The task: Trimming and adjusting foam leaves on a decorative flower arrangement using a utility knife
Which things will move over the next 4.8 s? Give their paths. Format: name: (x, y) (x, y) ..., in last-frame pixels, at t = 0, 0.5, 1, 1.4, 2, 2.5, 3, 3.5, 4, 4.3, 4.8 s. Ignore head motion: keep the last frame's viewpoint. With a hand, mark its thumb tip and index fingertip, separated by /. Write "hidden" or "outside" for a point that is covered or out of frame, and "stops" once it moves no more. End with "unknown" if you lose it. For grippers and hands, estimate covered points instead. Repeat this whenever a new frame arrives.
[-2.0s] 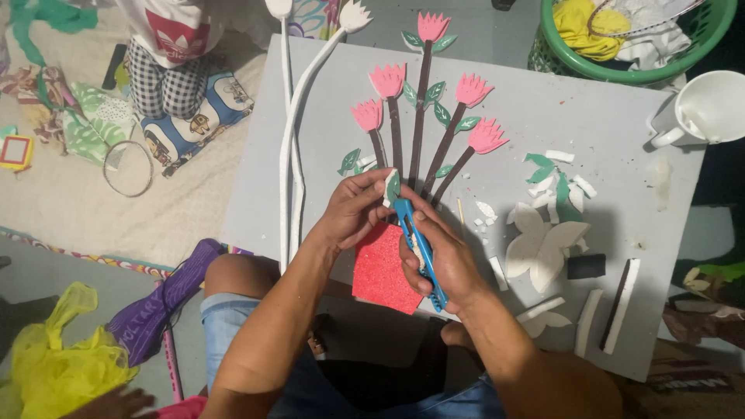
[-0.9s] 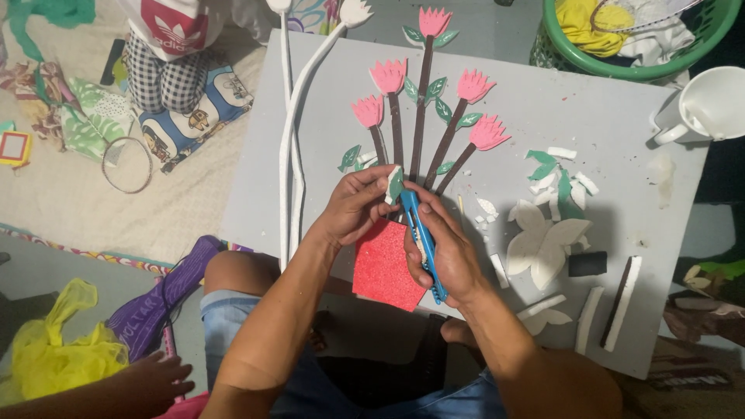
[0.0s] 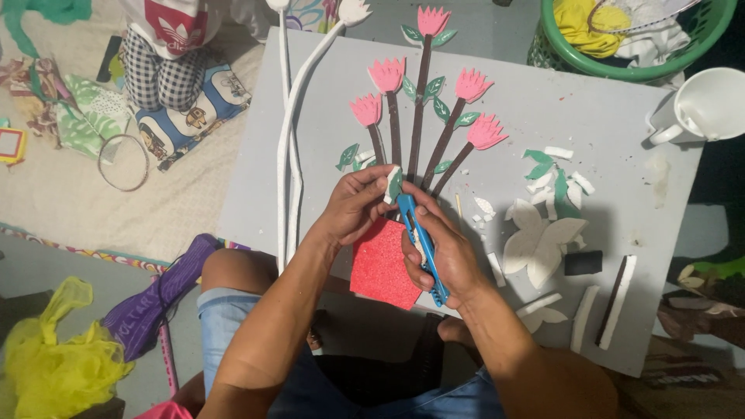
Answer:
right hand: (423, 210)/(404, 181) (417, 212)/(400, 180) (416, 203)/(400, 180) (415, 201)/(400, 185) (411, 213)/(398, 188) (412, 209)/(403, 186) (411, 211)/(402, 188) (408, 210)/(404, 186) (407, 212)/(403, 186) (414, 211)/(403, 184) (416, 205)/(401, 186)

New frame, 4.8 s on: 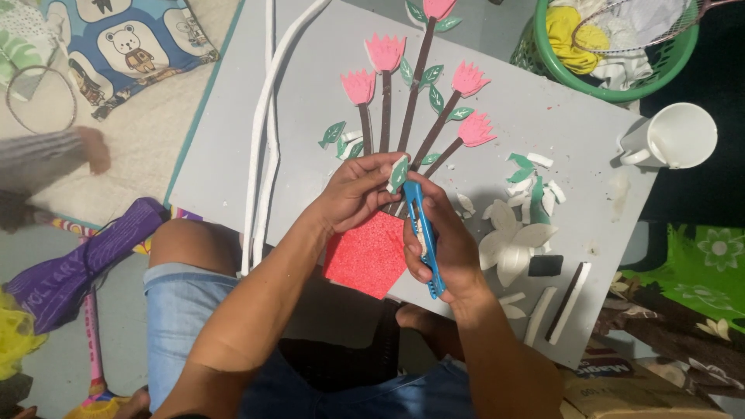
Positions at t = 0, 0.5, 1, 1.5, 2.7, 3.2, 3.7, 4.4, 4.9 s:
green and white foam leaf: (398, 173) (398, 175) (397, 174) (398, 175) (422, 186) (414, 169) (404, 165) (404, 171) (398, 171)
blue utility knife: (423, 236) (422, 241) (422, 238) (423, 242) (453, 205) (452, 210) (426, 227) (425, 231) (437, 213)
left hand: (387, 168)/(405, 154) (388, 170)/(404, 157) (386, 170)/(402, 157) (388, 171)/(403, 158) (411, 184)/(424, 163) (403, 170)/(414, 147) (393, 165)/(402, 143) (393, 169)/(405, 148) (389, 166)/(400, 139)
right hand: (432, 198)/(409, 174) (425, 202)/(406, 175) (431, 200)/(409, 175) (423, 205)/(406, 178) (426, 198)/(440, 173) (457, 179)/(442, 170) (432, 192)/(418, 170) (430, 192)/(412, 175) (429, 198)/(425, 174)

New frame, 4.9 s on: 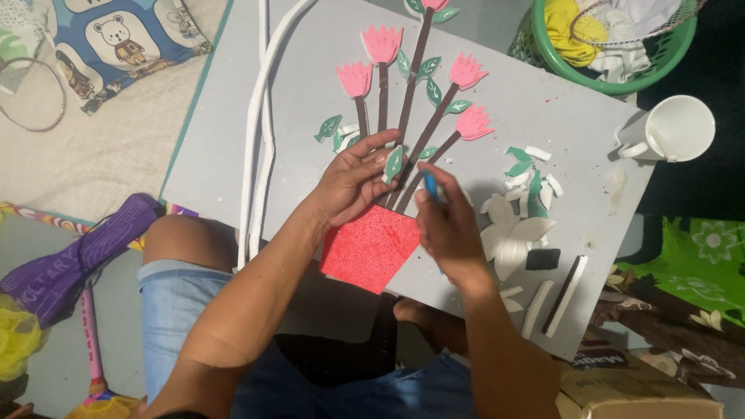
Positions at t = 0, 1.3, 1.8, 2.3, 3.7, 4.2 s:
green and white foam leaf: (393, 164) (407, 175) (403, 166) stops
blue utility knife: (433, 207) (438, 204) (441, 204) (434, 213) (427, 220) (428, 225)
left hand: (384, 159)/(395, 132) (408, 176)/(411, 151) (409, 169)/(411, 147) (401, 164)/(409, 138) (400, 168)/(404, 146) (398, 170)/(402, 148)
right hand: (425, 192)/(421, 168) (419, 185)/(420, 175) (450, 178)/(430, 168) (445, 177)/(422, 164) (435, 179)/(415, 165) (431, 184)/(414, 170)

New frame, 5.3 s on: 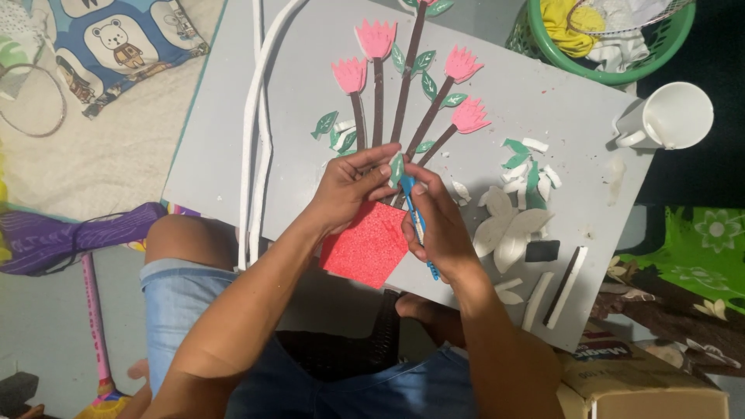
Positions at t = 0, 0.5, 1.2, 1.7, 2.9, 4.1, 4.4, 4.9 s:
green and white foam leaf: (396, 170) (391, 155) (403, 162) (403, 161) (395, 164) stops

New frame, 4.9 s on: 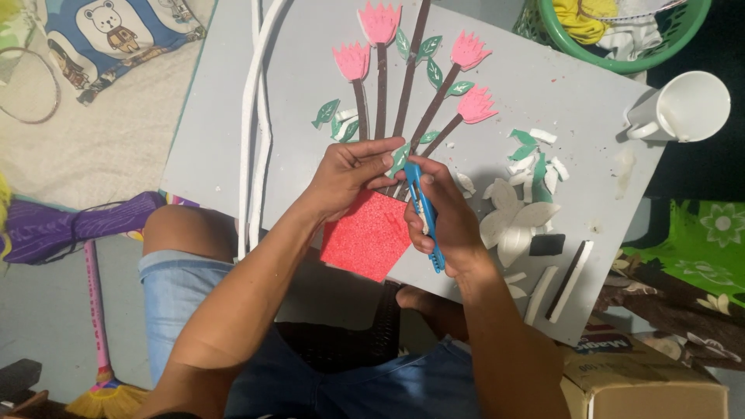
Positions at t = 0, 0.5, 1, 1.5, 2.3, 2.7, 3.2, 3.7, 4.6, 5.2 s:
left hand: (389, 160)/(396, 139) (392, 160)/(397, 139) (392, 163)/(397, 142) (387, 161)/(395, 138) (391, 155)/(394, 125) (399, 158)/(396, 128) (399, 161)/(395, 130) (398, 164)/(393, 136) stops

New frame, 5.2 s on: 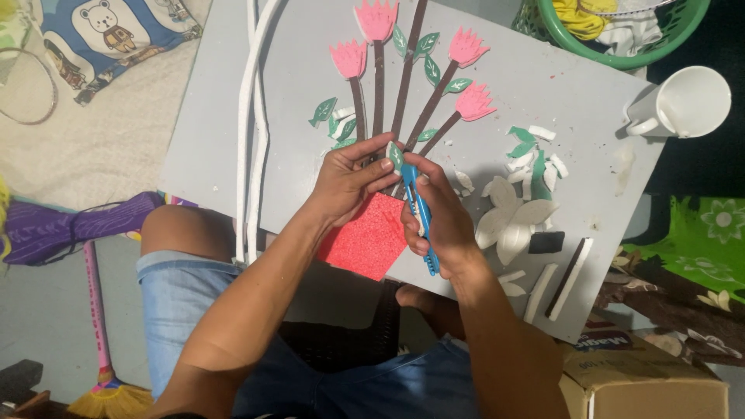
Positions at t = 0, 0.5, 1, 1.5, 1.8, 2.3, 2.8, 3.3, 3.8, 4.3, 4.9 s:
left hand: (392, 164)/(389, 135) (395, 164)/(391, 136) (392, 160)/(391, 132) (395, 162)/(393, 131) (397, 164)/(393, 134) (397, 166)/(394, 135) (389, 152)/(392, 124) (383, 147)/(391, 116) (398, 163)/(397, 131) (386, 147)/(392, 136) (392, 160)/(394, 135)

